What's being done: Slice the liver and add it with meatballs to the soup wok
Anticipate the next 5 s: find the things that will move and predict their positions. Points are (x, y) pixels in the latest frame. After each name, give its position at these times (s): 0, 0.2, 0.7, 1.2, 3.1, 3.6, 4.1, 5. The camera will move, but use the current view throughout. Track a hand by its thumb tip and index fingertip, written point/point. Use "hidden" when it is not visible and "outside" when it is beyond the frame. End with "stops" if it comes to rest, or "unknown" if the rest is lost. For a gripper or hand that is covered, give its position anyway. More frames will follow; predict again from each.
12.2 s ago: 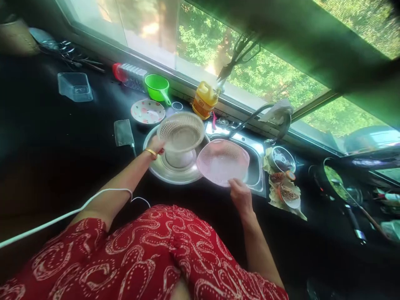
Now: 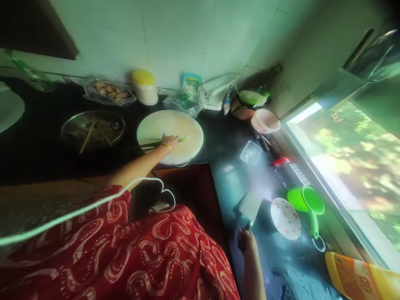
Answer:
cleaver with black handle: (250, 209) (253, 187) (191, 140) (184, 139) (181, 135) (177, 133) (177, 133) (172, 135)
bunch of green scallions: (164, 142) (165, 145) (166, 150) hidden (164, 152) (166, 152) (167, 152) (182, 146)
right hand: (240, 228)/(241, 231) (229, 209)/(235, 207) (193, 155)/(195, 152) (191, 150)/(191, 146) (188, 146)/(185, 141) (185, 146)/(182, 141) (184, 146)/(181, 140) (181, 147)/(179, 142)

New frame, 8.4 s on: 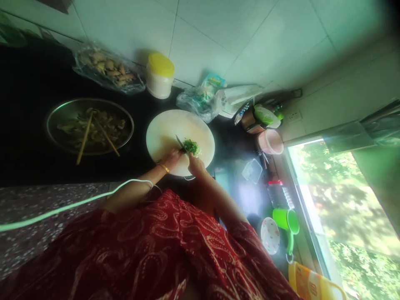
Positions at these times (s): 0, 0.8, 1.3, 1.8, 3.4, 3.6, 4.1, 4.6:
left hand: (179, 155)/(182, 154) (178, 155)/(179, 156) (175, 156)/(177, 154) (166, 156)/(167, 159) (179, 155)/(179, 156) stops

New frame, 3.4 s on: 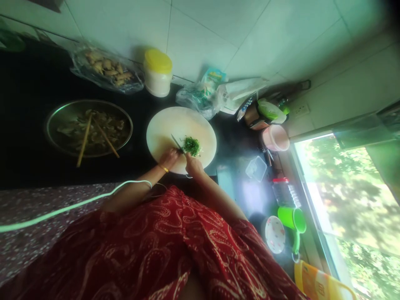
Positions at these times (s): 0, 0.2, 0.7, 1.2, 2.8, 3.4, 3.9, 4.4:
cleaver with black handle: (178, 144) (185, 144) (185, 144) (185, 144) (198, 145) (202, 159) (216, 133) (213, 141)
left hand: (179, 154)/(180, 155) (182, 153)/(181, 155) (180, 154)/(182, 156) (180, 154)/(181, 154) (160, 149)/(165, 147) (198, 156)/(203, 149) (181, 134)/(178, 132) (220, 176)/(221, 170)
right hand: (191, 164)/(187, 157) (195, 163)/(191, 156) (195, 163)/(190, 156) (194, 163)/(190, 156) (208, 156)/(202, 149) (212, 161)/(206, 158) (214, 146)/(211, 139) (234, 209)/(235, 203)

